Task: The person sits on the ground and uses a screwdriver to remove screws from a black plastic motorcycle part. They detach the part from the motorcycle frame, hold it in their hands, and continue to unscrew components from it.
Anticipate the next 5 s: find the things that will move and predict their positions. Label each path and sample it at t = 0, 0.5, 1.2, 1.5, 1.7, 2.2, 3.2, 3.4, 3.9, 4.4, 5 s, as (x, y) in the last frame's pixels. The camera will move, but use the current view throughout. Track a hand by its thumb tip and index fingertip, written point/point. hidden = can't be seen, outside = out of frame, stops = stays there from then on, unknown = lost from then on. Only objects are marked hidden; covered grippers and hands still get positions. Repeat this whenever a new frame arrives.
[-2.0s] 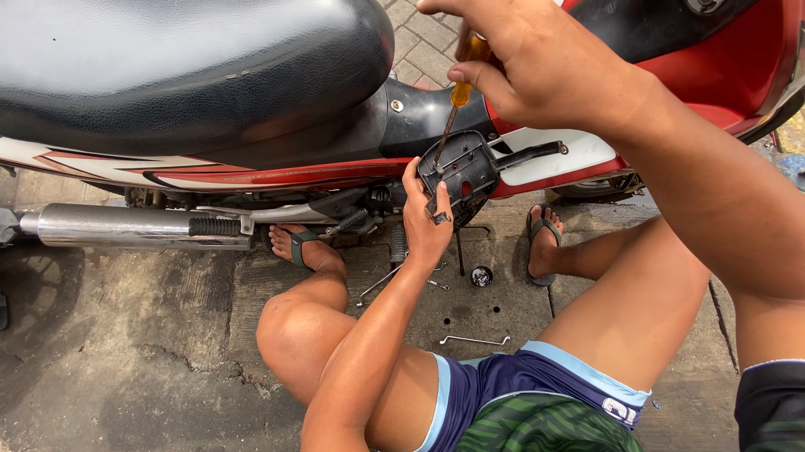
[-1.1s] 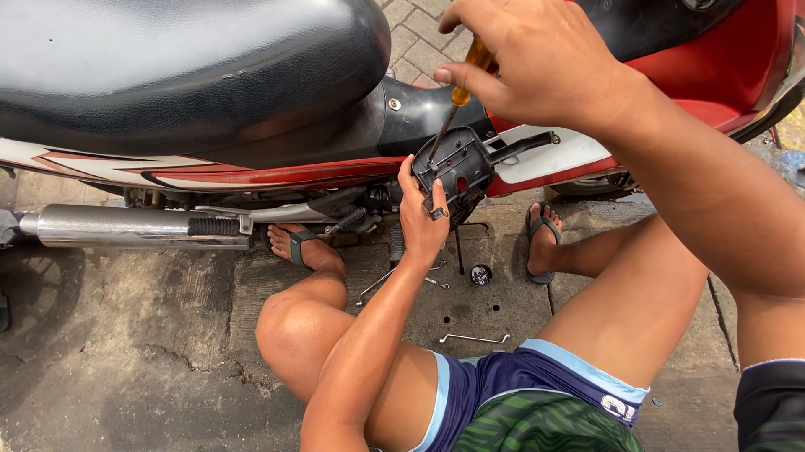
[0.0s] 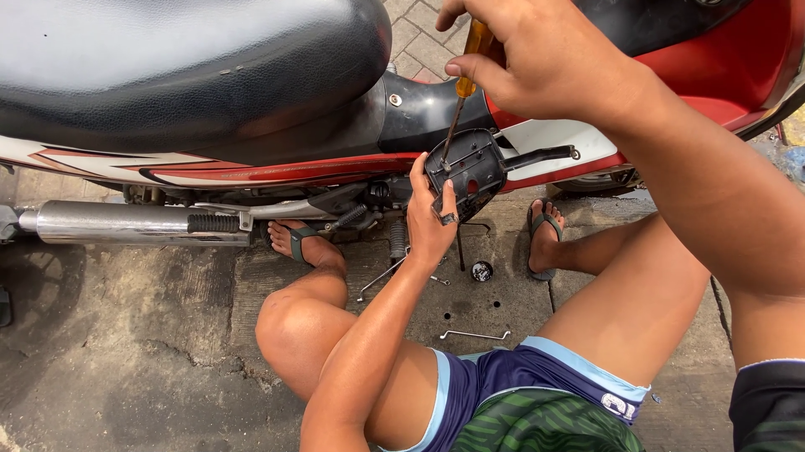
right hand: (459, 66)/(451, 31) (477, 63)/(454, 41) (481, 66)/(459, 40) (459, 65)/(469, 37) (471, 72)/(468, 33) (462, 71)/(479, 36) (475, 57)/(469, 27) (461, 59)/(467, 32) (465, 66)/(470, 26) (501, 51)/(475, 25) (501, 58)/(462, 16)

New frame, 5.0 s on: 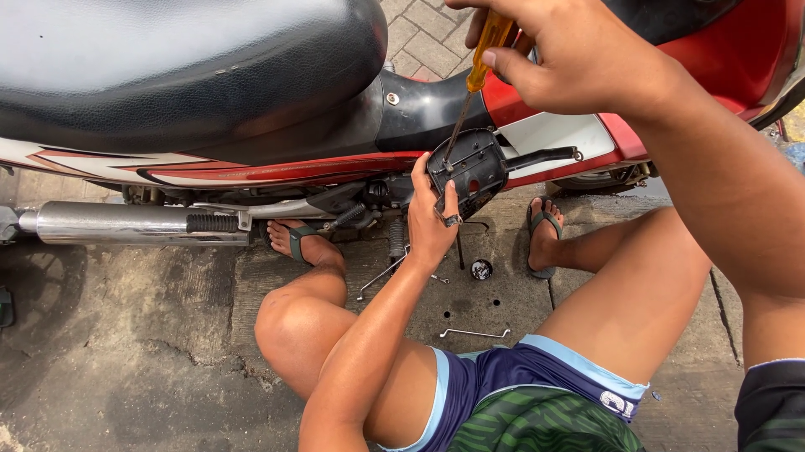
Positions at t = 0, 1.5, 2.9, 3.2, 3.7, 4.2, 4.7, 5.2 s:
orange-handled screwdriver: (475, 82) (480, 87) (480, 88) (481, 90) (483, 85) (470, 80) (458, 88) (466, 86)
right hand: (496, 53)/(457, 11) (480, 59)/(474, 35) (482, 84)/(480, 38) (492, 74)/(477, 44) (487, 53)/(504, 36) (490, 60)/(458, 39) (456, 79)/(450, 45) (454, 60)/(477, 36)

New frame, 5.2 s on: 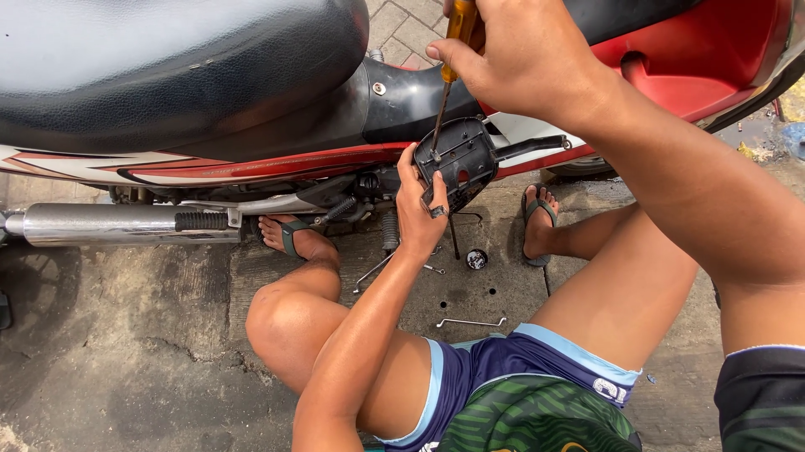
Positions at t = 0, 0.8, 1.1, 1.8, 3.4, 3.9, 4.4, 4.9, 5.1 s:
orange-handled screwdriver: (449, 74) (453, 74) (453, 75) (457, 71) hidden (564, 135) (545, 157) (536, 163) (526, 168)
black plastic motorcycle part with bracket: (458, 163) (453, 161) (456, 164) (458, 164) (442, 160) (434, 167) (437, 159) (448, 153) (444, 155)
left hand: (436, 175)/(415, 144) (432, 173)/(410, 145) (434, 175)/(413, 145) (435, 175)/(414, 144) (418, 172)/(393, 145) (404, 166)/(383, 139) (413, 158)/(403, 143) (425, 158)/(413, 142) (423, 157)/(411, 144)
right hand: (435, 48)/(458, 22) (462, 54)/(452, 35) (454, 61)/(454, 35) (445, 54)/(474, 31) unknown

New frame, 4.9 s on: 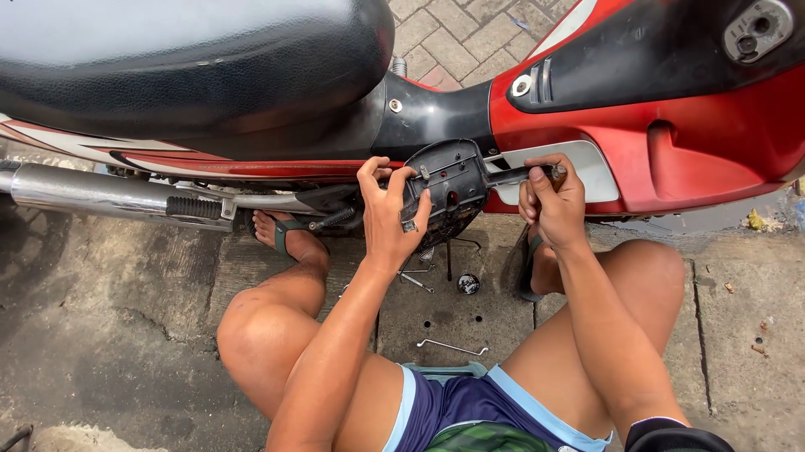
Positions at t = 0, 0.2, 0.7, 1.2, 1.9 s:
orange-handled screwdriver: (536, 216) (525, 219) (522, 219) (516, 221) (522, 233)
black plastic motorcycle part with bracket: (448, 191) (443, 191) (442, 189) (425, 184) (436, 168)
left hand: (423, 192)/(413, 175) (421, 191)/(411, 176) (421, 190)/(408, 181) (398, 167)/(375, 153) (408, 115)/(400, 128)
right hand: (535, 167)/(527, 163) (531, 168)/(525, 163) (529, 169)/(523, 161) (502, 176)/(503, 153) (500, 191)/(497, 178)

